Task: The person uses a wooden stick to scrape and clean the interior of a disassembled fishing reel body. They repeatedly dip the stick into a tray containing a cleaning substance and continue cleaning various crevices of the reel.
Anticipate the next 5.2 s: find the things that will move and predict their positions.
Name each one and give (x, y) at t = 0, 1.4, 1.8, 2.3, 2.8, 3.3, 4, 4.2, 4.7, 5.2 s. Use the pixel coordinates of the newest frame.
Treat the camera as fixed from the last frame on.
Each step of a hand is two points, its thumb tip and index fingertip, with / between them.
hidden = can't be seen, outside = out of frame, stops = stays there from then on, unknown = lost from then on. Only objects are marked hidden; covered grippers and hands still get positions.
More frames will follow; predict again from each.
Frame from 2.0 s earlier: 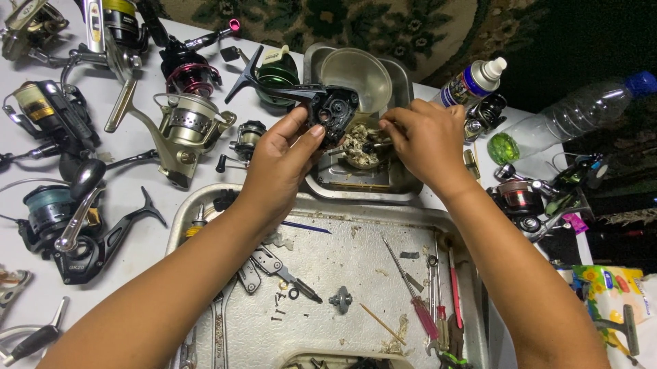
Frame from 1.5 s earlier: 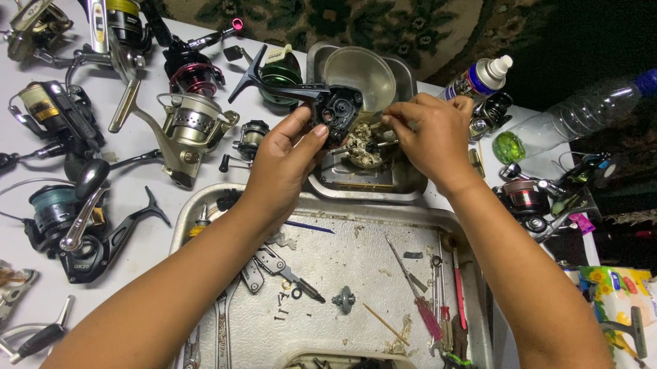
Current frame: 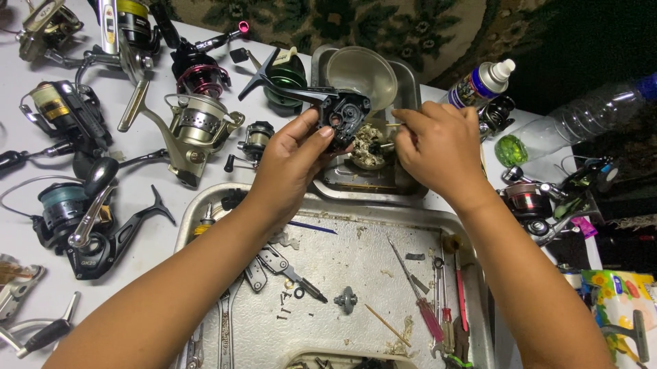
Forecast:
black fishing reel body: (344, 114) (401, 187) (401, 190) (399, 190) (398, 190) (399, 189) (399, 187) stops
thin wooden stick: (395, 125) (479, 200) (458, 203) (450, 205) (454, 205) (445, 213) (455, 207) (459, 209) (458, 211) (458, 216)
left hand: (330, 135)/(336, 113) (377, 198)/(377, 166) (384, 201)/(383, 170) (382, 200)/(384, 170) (380, 202)/(382, 170) (380, 202)/(388, 179) (378, 204)/(378, 171) (377, 204)/(377, 170) (375, 204)/(371, 169) (377, 201)/(373, 166)
right hand: (401, 128)/(395, 122) (455, 203)/(464, 196) (439, 205)/(450, 198) (431, 206)/(440, 199) (439, 207)/(445, 202) (427, 206)/(437, 209) (434, 207)/(443, 204) (439, 206)/(448, 205) (437, 206)/(448, 206) (438, 206)/(451, 214)

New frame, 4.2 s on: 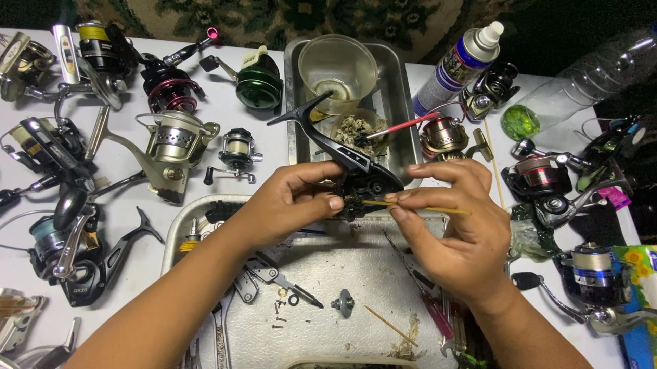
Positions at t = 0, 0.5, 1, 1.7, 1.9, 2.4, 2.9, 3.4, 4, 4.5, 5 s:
black fishing reel body: (365, 184) (365, 184) (365, 180) (362, 176) (362, 172) (362, 165) (361, 162) (364, 165) stops
thin wooden stick: (416, 207) (415, 208) (413, 215) (401, 221) (391, 230) (385, 230) (392, 222) (409, 228) (404, 232) (411, 230) (412, 225)
left hand: (338, 207)/(343, 169) (336, 207)/(338, 168) (336, 204)/(338, 165) (336, 203)/(344, 179) (335, 201)/(342, 173) (337, 194)/(344, 164) (336, 189)/(343, 161) (338, 200)/(332, 172) (349, 204)/(347, 191) (354, 207)/(358, 183) (349, 204)/(348, 180)
right hand: (395, 206)/(402, 203) (393, 205)/(403, 205) (392, 206)/(404, 214) (386, 212)/(397, 219) (380, 221)/(384, 230) (374, 218)/(380, 233) (374, 217)/(386, 227) (392, 216)/(405, 226) (390, 220)/(400, 229) (392, 216)/(406, 228) (395, 212)/(411, 223)

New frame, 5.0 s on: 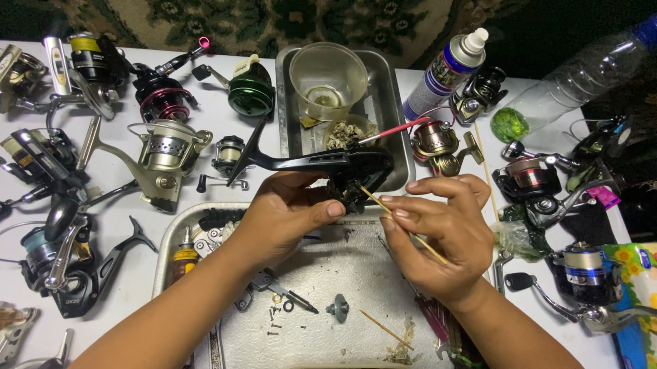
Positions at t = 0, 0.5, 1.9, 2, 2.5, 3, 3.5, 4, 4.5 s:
black fishing reel body: (358, 170) (351, 164) (349, 167) (335, 148) (261, 108) (266, 112) (271, 116) stops
thin wooden stick: (403, 225) (428, 195) (437, 184) (450, 176) (381, 137) (350, 132) hidden hidden hidden
left hand: (341, 206)/(341, 183) (338, 197)/(332, 168) (340, 199)/(339, 181) (327, 184)/(325, 160) (259, 138)/(255, 114) (267, 148)/(258, 123) (274, 152)/(264, 125) (276, 153)/(266, 127) (279, 155)/(270, 129)
right hand: (386, 213)/(402, 224) (410, 193)/(420, 192) (422, 184)/(437, 171) (429, 177)/(444, 168) (364, 138)/(370, 136) (358, 130)/(353, 124) (353, 137)/(332, 130) (345, 138)/(332, 133) (350, 141)/(333, 132)

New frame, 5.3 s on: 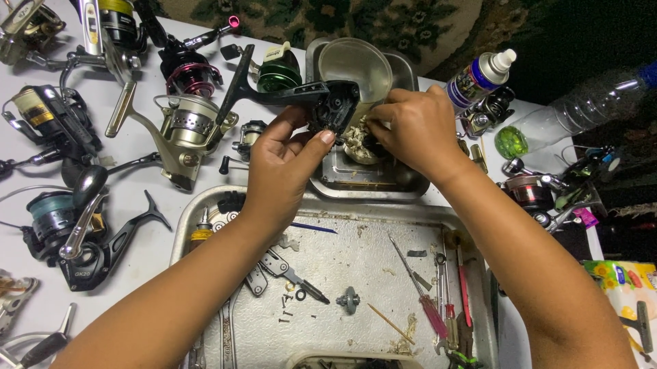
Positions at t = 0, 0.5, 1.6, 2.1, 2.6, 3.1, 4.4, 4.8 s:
black fishing reel body: (332, 105) (331, 106) (332, 106) (331, 107) (334, 108) (335, 109) (388, 173) (394, 181)
thin wooden stick: hidden hidden hidden hidden hidden (380, 133) (513, 198) (469, 183)
left hand: (330, 148)/(318, 123) (331, 144)/(320, 117) (331, 147)/(320, 120) (330, 148)/(319, 120) (331, 149)/(320, 122) (332, 151)/(323, 124) (373, 182)/(365, 152) (379, 191)/(370, 158)
right hand: (370, 123)/(370, 118) (365, 122)/(364, 118) (380, 122)/(377, 115) (381, 118)/(381, 119) (379, 128)/(377, 125) (373, 134)/(370, 123) (500, 202)/(499, 183) (453, 186)/(459, 176)

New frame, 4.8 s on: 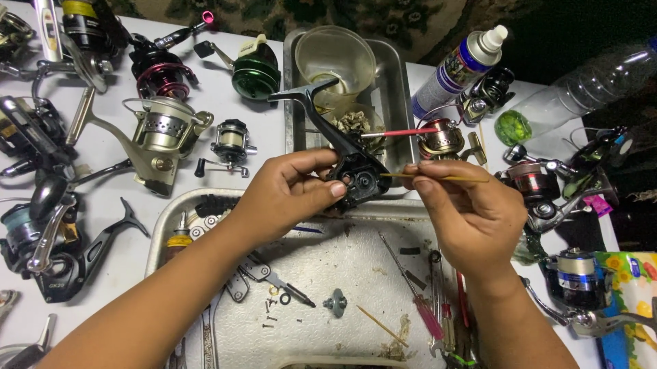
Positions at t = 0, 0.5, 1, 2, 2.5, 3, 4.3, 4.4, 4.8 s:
black fishing reel body: (359, 177) (360, 182) (361, 186) stops
thin wooden stick: (433, 177) (420, 187) (420, 190) (420, 193) (416, 197) (418, 196) (416, 193) (416, 195) (398, 188)
left hand: (339, 190)/(337, 154) (338, 190)/(341, 159) (341, 193)/(344, 164) (344, 192)/(349, 168) (342, 191)/(350, 167) (344, 193)/(350, 168) (347, 198)/(349, 170) stops
right hand: (417, 181)/(422, 170) (406, 188)/(413, 179) (405, 190)/(410, 182) (400, 193)/(407, 186) (395, 193)/(400, 191) stops

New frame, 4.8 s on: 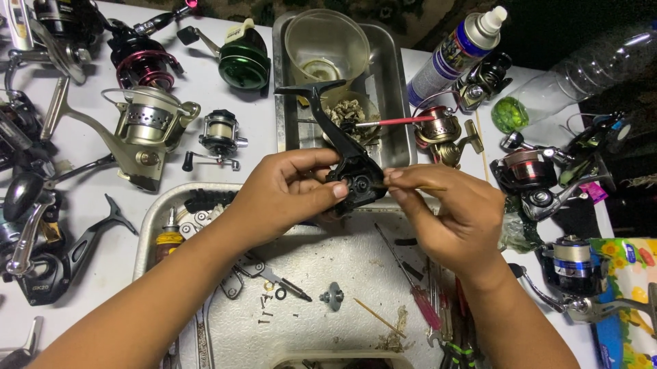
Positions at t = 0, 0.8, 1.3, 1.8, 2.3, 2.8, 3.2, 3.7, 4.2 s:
black fishing reel body: (357, 180) (356, 168) (355, 167) (357, 164) stops
thin wooden stick: (393, 179) (419, 188) (418, 187) (420, 191) (420, 195) (428, 195) (423, 186) (429, 182) (429, 185)
left hand: (342, 195)/(343, 159) (342, 193)/(342, 159) (342, 192)/(342, 150) (342, 197)/(334, 160) (343, 194)/(335, 148) (343, 193)/(336, 150) (342, 193)/(332, 150) (341, 193)/(332, 152) (342, 193)/(329, 147)
right hand: (393, 189)/(397, 183) (399, 181)/(410, 180) (398, 185)/(407, 180) (401, 185)/(413, 184) (401, 192)/(414, 188) (410, 193)/(418, 188) (408, 180)/(420, 178) (416, 180)/(426, 176) (416, 182)/(426, 179)

